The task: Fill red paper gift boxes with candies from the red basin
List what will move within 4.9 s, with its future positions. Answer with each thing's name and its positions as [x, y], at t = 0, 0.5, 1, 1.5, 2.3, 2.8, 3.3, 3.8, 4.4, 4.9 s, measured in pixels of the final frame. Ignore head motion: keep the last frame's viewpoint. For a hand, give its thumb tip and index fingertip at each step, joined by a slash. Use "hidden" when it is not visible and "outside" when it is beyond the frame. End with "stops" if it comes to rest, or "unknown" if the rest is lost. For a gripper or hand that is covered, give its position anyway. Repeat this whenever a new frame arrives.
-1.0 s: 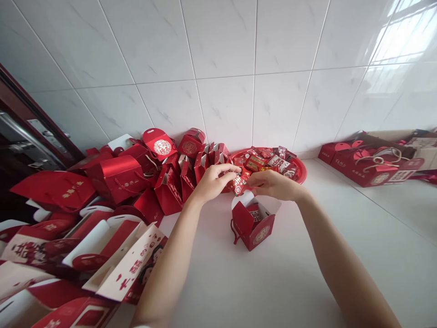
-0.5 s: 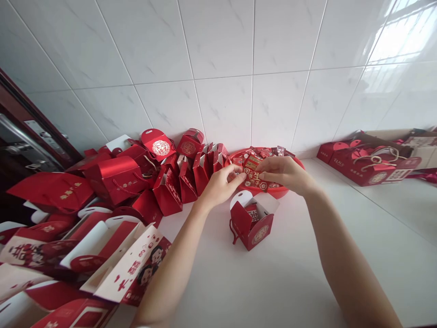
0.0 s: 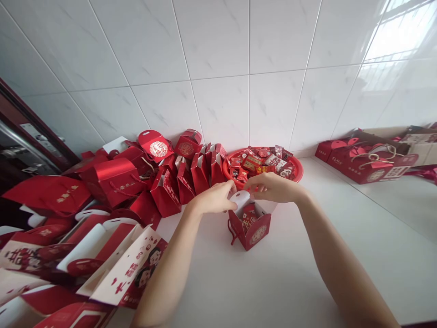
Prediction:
red gift box with gold emblem and cord handles: [250, 224] [250, 224] [257, 224] [259, 222] [260, 231] [259, 231] [256, 226] stops
left hand: [235, 208]/[234, 197] [229, 212]/[245, 197] [240, 211]/[255, 193] [245, 205]/[260, 189] [254, 221]/[260, 190] [263, 222]/[254, 217] [255, 220]/[255, 205] [254, 219]/[258, 202] [244, 215]/[254, 195] [250, 189]/[255, 176]
right hand: [253, 195]/[245, 195] [264, 191]/[260, 189] [274, 202]/[274, 197] [271, 217]/[267, 217] [267, 218]/[263, 207] [261, 219]/[258, 201] [279, 204]/[276, 201] [266, 215]/[259, 205] [266, 215]/[261, 207] [269, 207]/[266, 201]

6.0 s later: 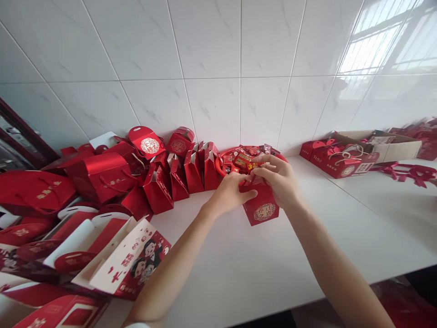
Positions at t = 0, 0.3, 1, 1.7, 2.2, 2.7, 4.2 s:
red gift box with gold emblem and cord handles: [261, 204] [265, 207] [279, 206] [379, 178] hidden hidden [382, 166]
left hand: [257, 192]/[251, 190] [259, 198]/[249, 199] [279, 207]/[268, 189] [274, 218]/[275, 218] stops
right hand: [254, 169]/[254, 163] [257, 180]/[258, 170] [285, 183]/[278, 180] [384, 153]/[378, 153] unknown

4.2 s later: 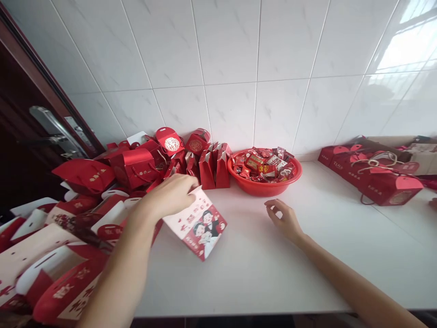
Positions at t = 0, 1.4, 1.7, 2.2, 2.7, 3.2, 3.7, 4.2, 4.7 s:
right hand: [268, 208]/[265, 208] [264, 208]/[258, 207] [267, 205]/[262, 203] [274, 201]/[267, 201] [273, 203]/[266, 205] [271, 205]/[265, 209] stops

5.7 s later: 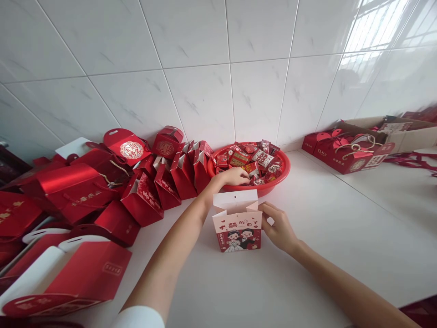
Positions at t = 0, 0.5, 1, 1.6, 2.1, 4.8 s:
left hand: [248, 182]/[249, 185] [249, 185]/[245, 187] [250, 172]/[251, 176] [252, 170]/[253, 173] [247, 163]/[248, 166] unknown
right hand: [261, 214]/[258, 221] [263, 214]/[257, 220] [271, 174]/[266, 171] [251, 163]/[257, 169] [256, 158]/[260, 166] [260, 163]/[260, 166]

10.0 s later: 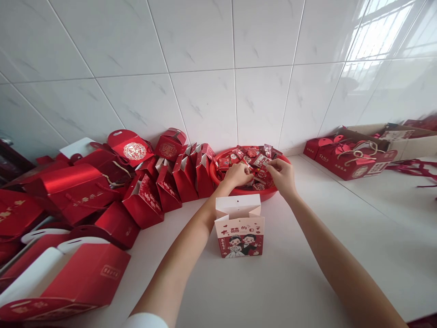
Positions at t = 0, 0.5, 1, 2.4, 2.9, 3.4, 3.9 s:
bunch of red, white and gold wrapped candies: [261, 162] [262, 162] [261, 163] [263, 161] [272, 160] stops
left hand: [252, 176]/[249, 179] [251, 171]/[250, 177] [249, 166]/[251, 164] [243, 156]/[242, 148] [250, 175]/[257, 175] [254, 194]/[256, 187] unknown
right hand: [267, 165]/[266, 167] [267, 165]/[266, 167] [266, 167]/[265, 169] [264, 154]/[262, 155] [279, 150]/[277, 152] stops

